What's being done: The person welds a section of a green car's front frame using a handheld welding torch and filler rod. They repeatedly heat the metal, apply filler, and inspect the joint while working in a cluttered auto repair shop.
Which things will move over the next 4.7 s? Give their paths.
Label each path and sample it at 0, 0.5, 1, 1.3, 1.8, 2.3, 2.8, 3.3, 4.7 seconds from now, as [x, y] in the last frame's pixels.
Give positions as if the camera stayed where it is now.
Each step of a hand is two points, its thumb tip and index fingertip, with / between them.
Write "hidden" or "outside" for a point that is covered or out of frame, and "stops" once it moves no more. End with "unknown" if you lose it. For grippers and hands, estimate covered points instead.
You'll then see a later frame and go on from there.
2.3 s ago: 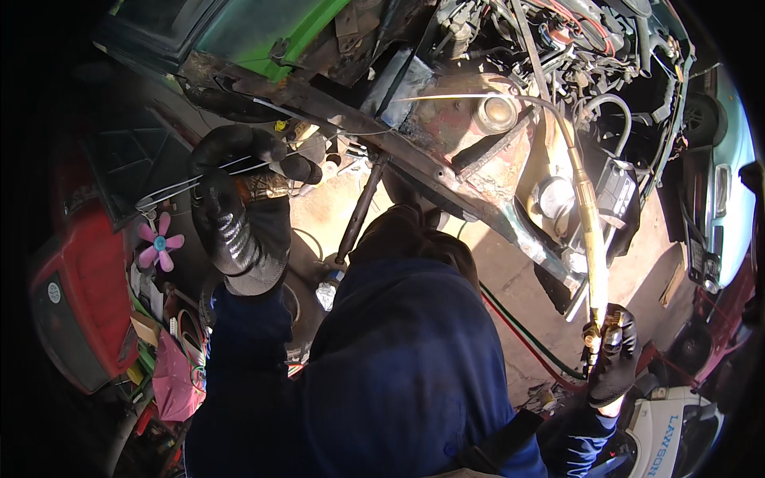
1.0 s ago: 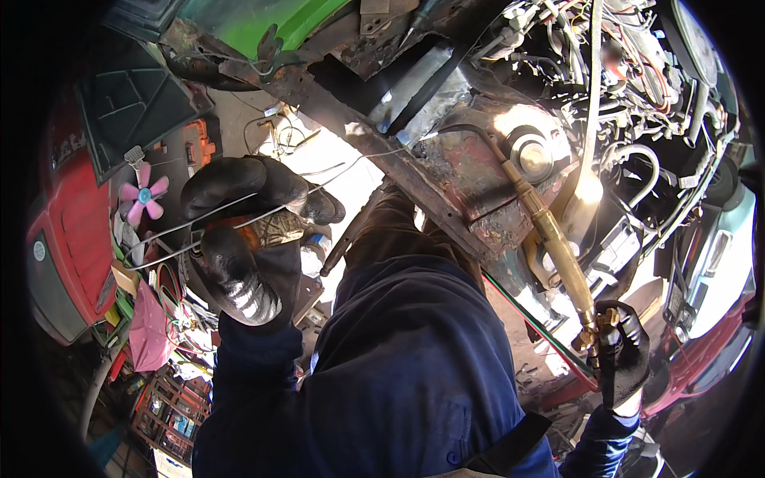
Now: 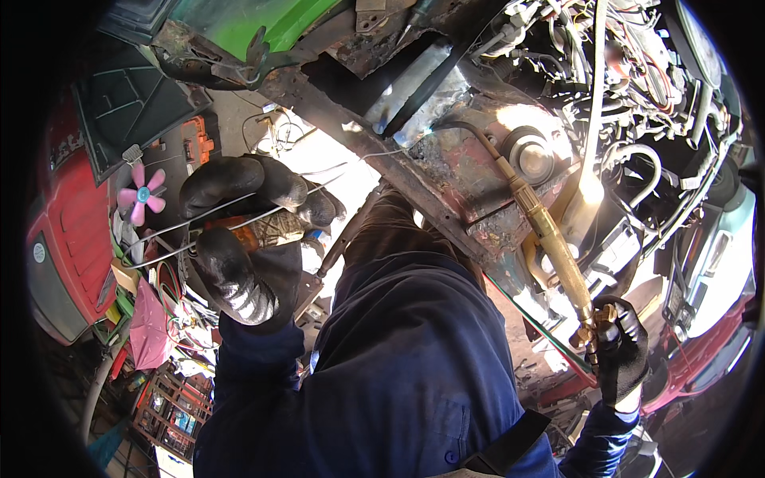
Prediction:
orange patterned lighter: [263, 229] [263, 228] [264, 226] [265, 227] [269, 226] [270, 225] [271, 225] [272, 223] [277, 219]
left hand: [191, 281]/[237, 163] [204, 280]/[214, 171] [212, 279]/[223, 179] [212, 270]/[208, 182] [217, 281]/[219, 202] [209, 276]/[242, 171] [205, 274]/[236, 167] [214, 264]/[230, 176] [210, 269]/[242, 164]

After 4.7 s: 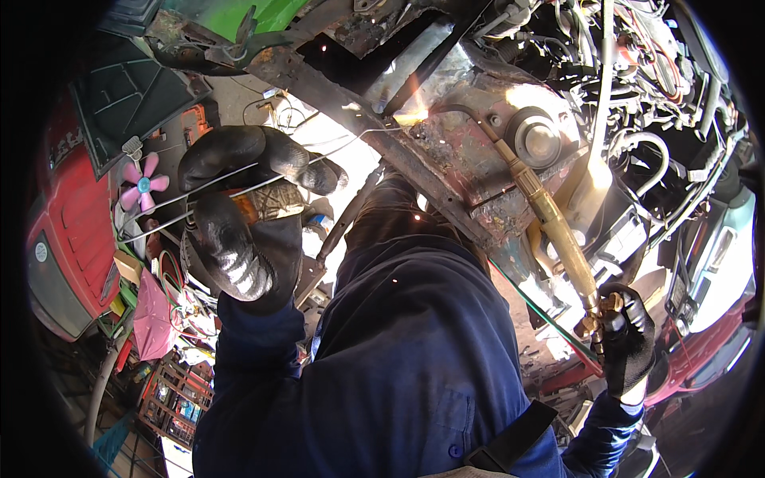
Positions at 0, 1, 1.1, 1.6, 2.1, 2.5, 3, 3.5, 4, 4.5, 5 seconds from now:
brass welding torch: [543, 203] [612, 204] [621, 204] [615, 238] [598, 270] [566, 289] [567, 237] [592, 164] [598, 156] [585, 167] [585, 167]
bent wire filler rod: [280, 178] [196, 162] [193, 161] [183, 189] [167, 291] [227, 407] [102, 342] [143, 212] [153, 259] [295, 204] hidden
orange patterned lighter: [265, 202] [130, 253] [130, 254] [139, 256] [148, 331] [212, 434] [132, 352] [115, 283] [130, 294] hidden hidden
left hand: [196, 256]/[228, 145] [74, 314]/[82, 233] [72, 319]/[79, 242] [84, 334]/[84, 220] [121, 380]/[82, 298] [172, 470]/[146, 454] [116, 388]/[68, 333] [101, 210]/[87, 157] [160, 289]/[140, 253] [294, 206]/[306, 186] [339, 185]/[357, 177]
right hand: [615, 314]/[609, 291] [647, 350]/[626, 330] [647, 357]/[627, 337] [605, 381]/[586, 345] [560, 380]/[545, 347] [506, 366]/[525, 336] [526, 329]/[531, 313] [566, 254]/[592, 246] [580, 248]/[599, 248] [455, 305]/[484, 305] [369, 301]/[391, 294]

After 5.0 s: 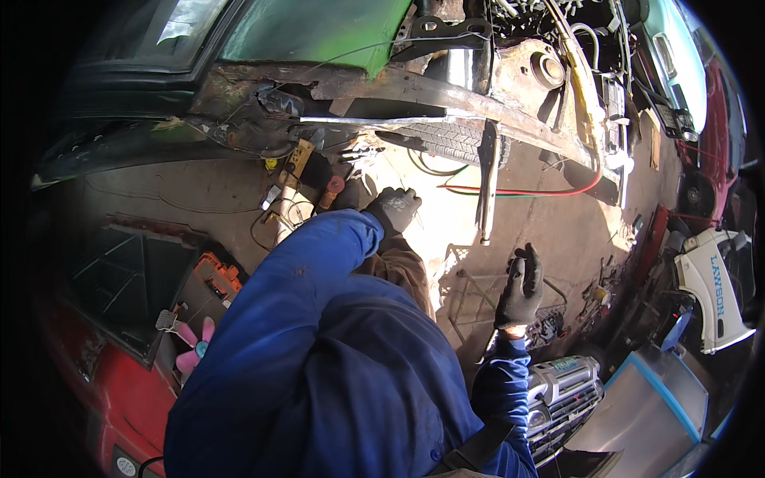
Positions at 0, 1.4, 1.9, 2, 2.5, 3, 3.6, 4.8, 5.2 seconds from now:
orange patterned lighter: hidden [263, 14] [248, 27] [248, 25] [247, 29] [252, 14] outside outside outside
locking pliers: [489, 182] [483, 173] [484, 184] [484, 186] [481, 170] [465, 162] [455, 185] [467, 157] [465, 159]
left hand: [408, 217]/[416, 202] outside outside outside [261, 8]/outside outside outside outside outside
right hand: [520, 263]/[527, 247] [468, 230]/[475, 234] [471, 229]/[477, 229] [471, 232]/[476, 229] [453, 210]/[472, 193] [432, 196]/[437, 173] [433, 229]/[424, 189] [441, 184]/[452, 159] [440, 184]/[452, 154]

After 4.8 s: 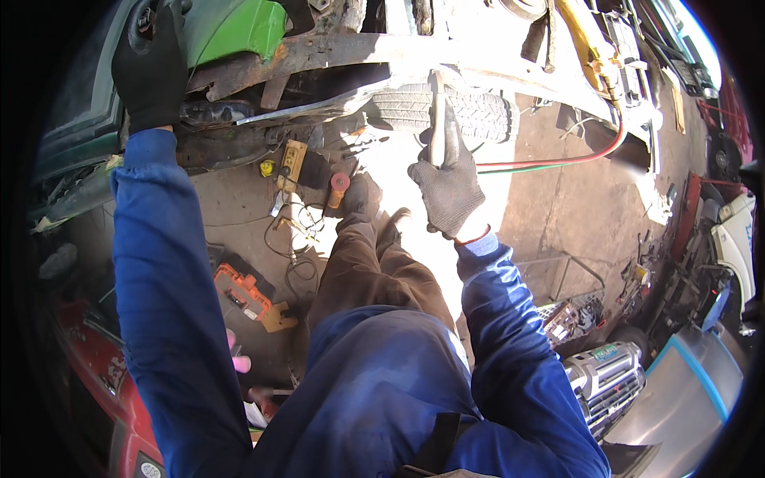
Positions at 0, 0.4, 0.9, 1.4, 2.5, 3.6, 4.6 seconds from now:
locking pliers: [438, 125] [436, 129] [437, 127] [451, 125] [462, 126] [439, 131] [449, 130]
left hand: [161, 18]/[164, 0] [166, 9]/outside outside outside outside outside outside
right hand: [418, 165]/[428, 132] [418, 165]/[428, 126] [417, 164]/[429, 124] [432, 160]/[434, 133] [440, 162]/[441, 143] [428, 162]/[429, 124] [435, 167]/[432, 146]

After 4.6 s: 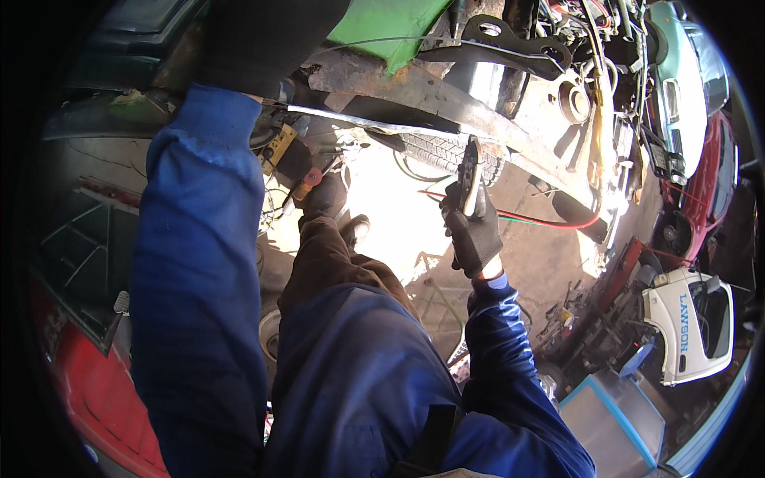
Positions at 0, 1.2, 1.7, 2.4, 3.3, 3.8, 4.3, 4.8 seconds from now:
locking pliers: [470, 182] [483, 179] [482, 194] [420, 227] [381, 306] [358, 302] [364, 305] [407, 279]
right hand: [449, 210]/[449, 190] [472, 206]/[470, 182] [465, 228]/[467, 193] [399, 263]/[399, 241] [371, 312]/[386, 298] [351, 309]/[362, 297] [358, 314]/[368, 303] [393, 291]/[409, 271]

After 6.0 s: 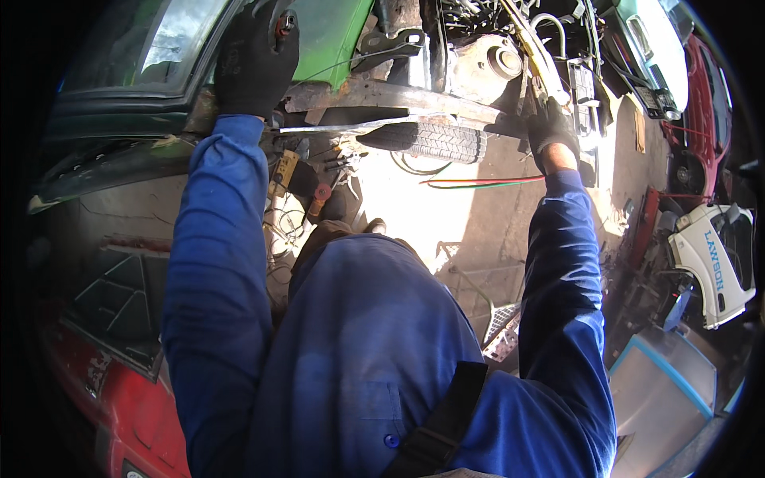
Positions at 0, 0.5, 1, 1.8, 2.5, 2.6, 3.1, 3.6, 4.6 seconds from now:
brass welding torch: [538, 57] [538, 57] [539, 62] [553, 86] [591, 158] [587, 174] [550, 240] [471, 241] [435, 257]
orange patterned lighter: [285, 26] [283, 27] [281, 27] [268, 27] [266, 18] [266, 17] [308, 131] [426, 239] [399, 173]
locking pliers: [531, 102] [534, 126] stops
left hand: [286, 18]/outside [286, 18]/outside [285, 18]/outside [279, 20]/outside [277, 13]/outside [279, 11]/outside [335, 124]/[354, 100] [447, 253]/[447, 245] [408, 157]/[415, 171]
right hand: [528, 108]/[546, 99] [551, 111]/[571, 99] [554, 98]/[572, 97] [568, 128]/[571, 131] [583, 233]/[572, 220] [570, 261]/[555, 240] [482, 345]/[508, 325] [424, 351]/[441, 334] [419, 370]/[426, 349]

